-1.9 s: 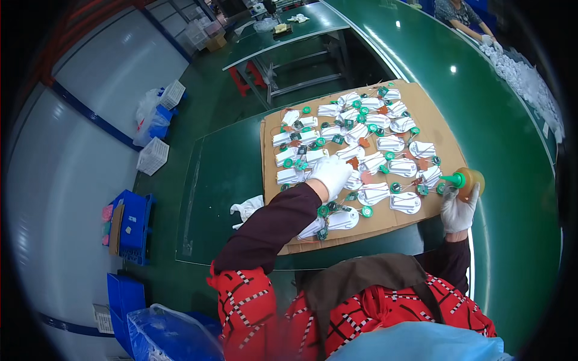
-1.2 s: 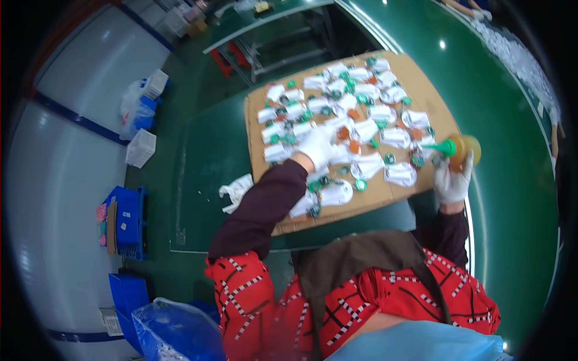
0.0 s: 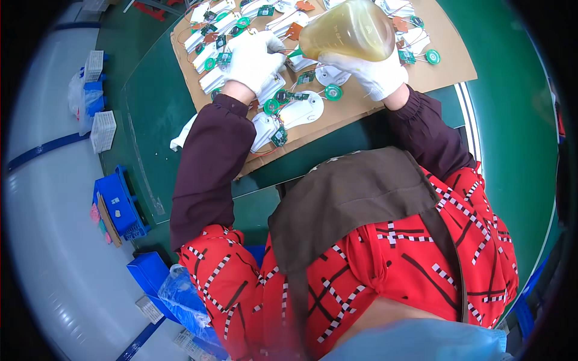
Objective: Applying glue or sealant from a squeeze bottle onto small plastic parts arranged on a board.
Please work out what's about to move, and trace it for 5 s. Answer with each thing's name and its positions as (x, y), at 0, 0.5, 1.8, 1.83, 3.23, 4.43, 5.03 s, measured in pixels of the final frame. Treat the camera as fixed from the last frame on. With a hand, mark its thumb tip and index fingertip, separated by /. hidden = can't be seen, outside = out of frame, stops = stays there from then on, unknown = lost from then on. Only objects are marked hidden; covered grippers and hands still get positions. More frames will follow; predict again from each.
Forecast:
squeeze bottle of amber glue with green nozzle: (348, 32) (355, 35) (358, 22) (357, 23) (350, 23) (330, 22) (339, 21)
left hand: (279, 57)/(276, 51) (280, 54)/(278, 52) (282, 55)/(282, 51) (283, 55)/(282, 51) (280, 80)/(278, 78) (270, 72)/(267, 72) (273, 70)/(270, 71)
right hand: (325, 61)/(334, 25) (333, 64)/(341, 27) (344, 40)/(346, 17) (345, 40)/(347, 18) (333, 35)/(336, 3) (317, 35)/(315, 11) (326, 27)/(324, 4)

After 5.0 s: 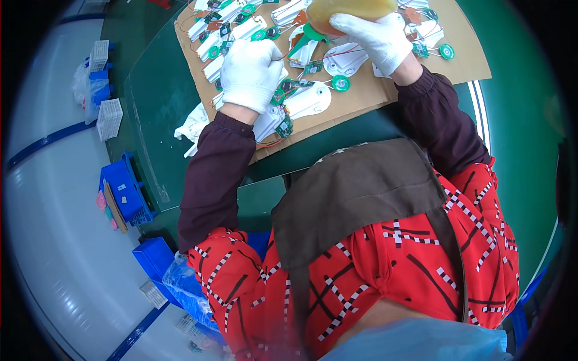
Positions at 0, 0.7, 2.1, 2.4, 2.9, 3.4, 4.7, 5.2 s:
squeeze bottle of amber glue with green nozzle: (348, 10) (349, 8) (357, 12) (363, 14) (408, 11) (485, 21) outside outside
left hand: (279, 59)/(275, 60) (281, 56)/(278, 56) (282, 51)/(281, 48) (283, 51)/(281, 48) (272, 47)/(274, 36) (262, 9)/(263, 1) (269, 14)/(269, 6) (269, 14)/(269, 7)
right hand: (334, 16)/outside (334, 20)/outside (346, 31)/(345, 8) (351, 35)/(348, 12) (414, 25)/(388, 1) (506, 44)/(463, 4) outside outside

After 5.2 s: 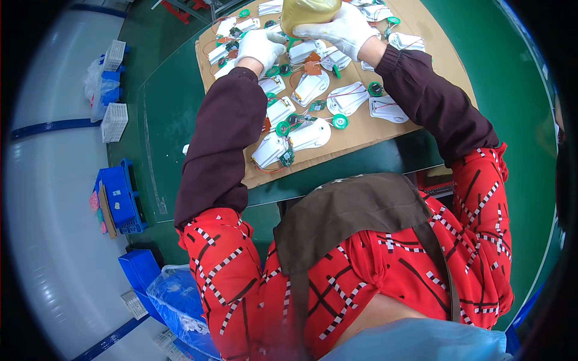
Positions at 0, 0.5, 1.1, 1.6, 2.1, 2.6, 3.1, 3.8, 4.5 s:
squeeze bottle of amber glue with green nozzle: (310, 13) (317, 15) (315, 12) (316, 13) (320, 16) (318, 16) (359, 0) outside outside
left hand: (283, 50)/(284, 42) (282, 48)/(281, 42) (284, 49)/(283, 44) (283, 48)/(281, 45) (284, 49)/(282, 44) (284, 49)/(283, 45) (282, 46)/(277, 38) (272, 29)/(273, 25) (281, 37)/(275, 28)
right hand: (295, 33)/(296, 2) (304, 33)/(304, 5) (301, 24)/(304, 8) (300, 32)/(302, 3) (305, 33)/(304, 5) (304, 36)/(304, 4) outside outside outside

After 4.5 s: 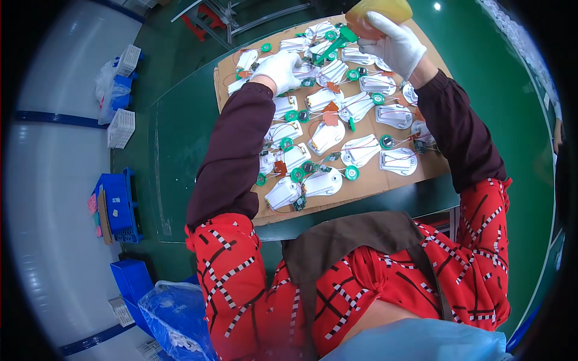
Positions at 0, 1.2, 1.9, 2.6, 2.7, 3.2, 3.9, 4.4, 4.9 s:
squeeze bottle of amber glue with green nozzle: (377, 13) (311, 28) (306, 43) (315, 30) (315, 30) (313, 33) (320, 26) (324, 17) (301, 36)
left hand: (301, 77)/(295, 67) (284, 63)/(280, 61) (286, 66)/(284, 61) (286, 65)/(286, 59) (288, 65)/(286, 59) (286, 66)/(285, 61) (283, 65)/(283, 59) (268, 62)/(269, 50) (267, 63)/(269, 50)
right hand: (374, 18)/(364, 15) (298, 49)/(304, 33) (296, 69)/(299, 43) (303, 49)/(306, 35) (303, 49)/(306, 34) (301, 52)/(305, 36) (308, 44)/(310, 30) (314, 31)/(312, 19) (288, 59)/(293, 40)

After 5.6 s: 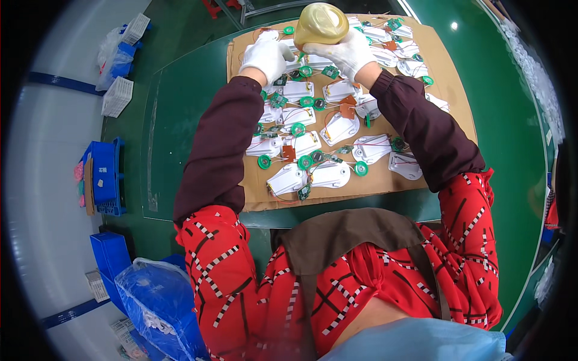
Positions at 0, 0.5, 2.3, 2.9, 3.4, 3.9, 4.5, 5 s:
squeeze bottle of amber glue with green nozzle: (322, 27) (325, 25) outside outside outside outside stops
left hand: (282, 57)/(288, 55) (287, 62)/(291, 61) (309, 31)/(307, 27) (306, 29)/(303, 28) stops
right hand: (304, 52)/(312, 27) (308, 49)/(315, 25) (410, 0)/outside unknown

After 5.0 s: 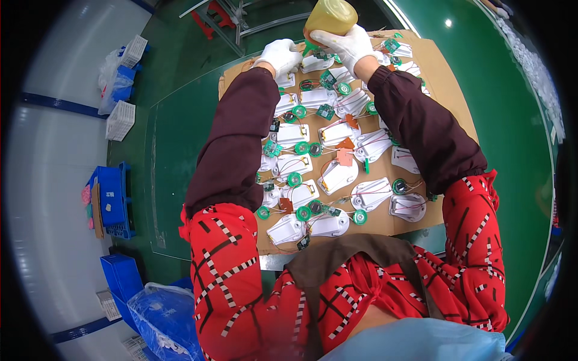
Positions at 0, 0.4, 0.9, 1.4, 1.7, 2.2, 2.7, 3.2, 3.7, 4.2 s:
squeeze bottle of amber glue with green nozzle: (331, 19) (332, 21) (337, 25) (477, 25) (473, 26) (423, 21) (379, 18) (368, 16) (371, 17) (375, 17)
left hand: (297, 56)/(295, 54) (296, 57)/(295, 55) (296, 60)/(294, 56) (300, 55)/(299, 43) (327, 38)/(324, 36) (336, 41)/(332, 40) (341, 39)/(332, 34) (346, 50)/(335, 37) stops
right hand: (313, 36)/(322, 24) (316, 38)/(325, 25) (323, 39)/(330, 28) (492, 15)/outside (469, 21)/(456, 12) (412, 27)/(407, 20) (361, 31)/(370, 19) stops

